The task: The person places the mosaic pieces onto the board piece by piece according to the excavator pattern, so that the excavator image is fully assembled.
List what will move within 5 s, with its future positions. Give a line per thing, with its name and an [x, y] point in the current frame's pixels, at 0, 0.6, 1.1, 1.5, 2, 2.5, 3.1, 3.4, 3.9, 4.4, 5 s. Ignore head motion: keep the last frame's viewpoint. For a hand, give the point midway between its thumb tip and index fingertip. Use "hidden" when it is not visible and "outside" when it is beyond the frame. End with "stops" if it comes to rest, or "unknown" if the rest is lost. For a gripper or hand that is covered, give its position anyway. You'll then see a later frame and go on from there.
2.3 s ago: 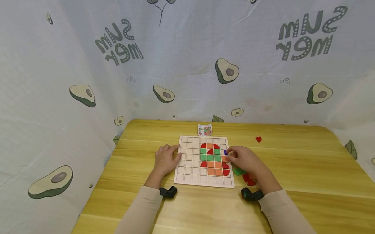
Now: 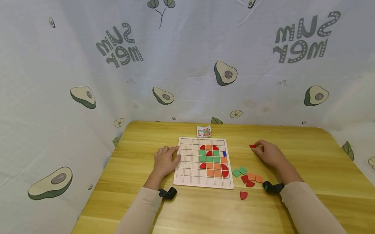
red quarter-circle tile: [253, 146] [227, 163] [204, 173] stops
orange square tile: [251, 177] [251, 177] [251, 177] [251, 177] [251, 177] [251, 177] [251, 177] [251, 177] [251, 176] [251, 176] [232, 169]
right hand: [261, 149] [235, 167] [212, 176] [210, 175] [211, 175] [210, 176] [220, 170] [245, 170] [258, 179] [258, 180] [240, 173]

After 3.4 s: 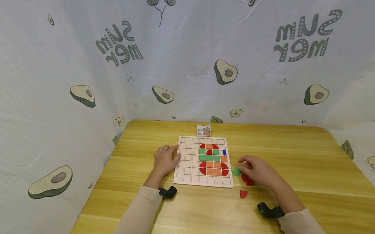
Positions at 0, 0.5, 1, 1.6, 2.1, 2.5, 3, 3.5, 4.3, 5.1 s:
orange square tile: [251, 175] [251, 175] [251, 175] [232, 168] [214, 161] [205, 154] [196, 152] stops
right hand: [245, 169] [258, 178] [258, 179] [240, 172] [222, 164] [213, 157] [204, 154] [204, 152] [230, 158] [244, 170]

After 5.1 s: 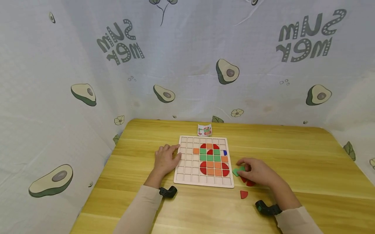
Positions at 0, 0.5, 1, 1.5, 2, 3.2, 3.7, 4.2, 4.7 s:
green square tile: [237, 172] [237, 173] [236, 173] [226, 166] [206, 154] [189, 151] stops
right hand: [244, 171] [243, 174] [244, 176] [233, 169] [214, 157] [196, 152] [215, 157] [243, 169] [258, 185]

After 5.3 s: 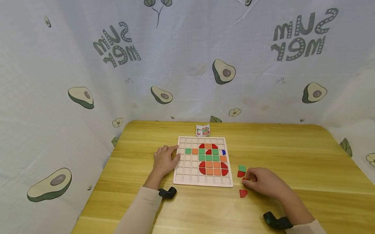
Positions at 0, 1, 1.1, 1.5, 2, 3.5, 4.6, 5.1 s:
red quarter-circle tile: [244, 181] [230, 171] [225, 169] [209, 166] [193, 158] [182, 151] stops
right hand: [253, 185] [239, 176] [235, 174] [218, 170] [201, 161] [194, 155] [250, 169] [251, 171]

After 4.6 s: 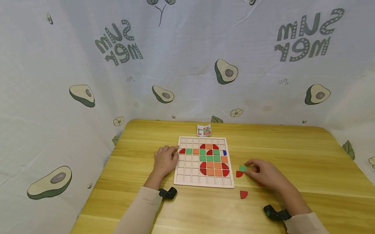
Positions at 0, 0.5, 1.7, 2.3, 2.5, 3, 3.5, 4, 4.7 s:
green square tile: [243, 168] [243, 168] [195, 164] [183, 158] stops
right hand: [251, 170] [252, 172] [203, 166] [190, 159] [190, 159] [189, 159] [206, 160] [252, 169] [267, 184]

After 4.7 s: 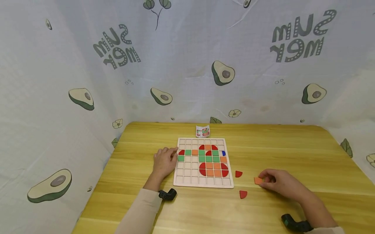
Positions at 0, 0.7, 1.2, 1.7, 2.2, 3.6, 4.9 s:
orange square tile: [258, 181] [238, 175] [204, 171] [182, 166] stops
red quarter-circle tile: [243, 194] [243, 194] [243, 194] [243, 194] [243, 194] [242, 194] [236, 179]
right hand: [266, 184] [246, 179] [212, 175] [189, 168] [189, 166] [248, 196] [250, 186]

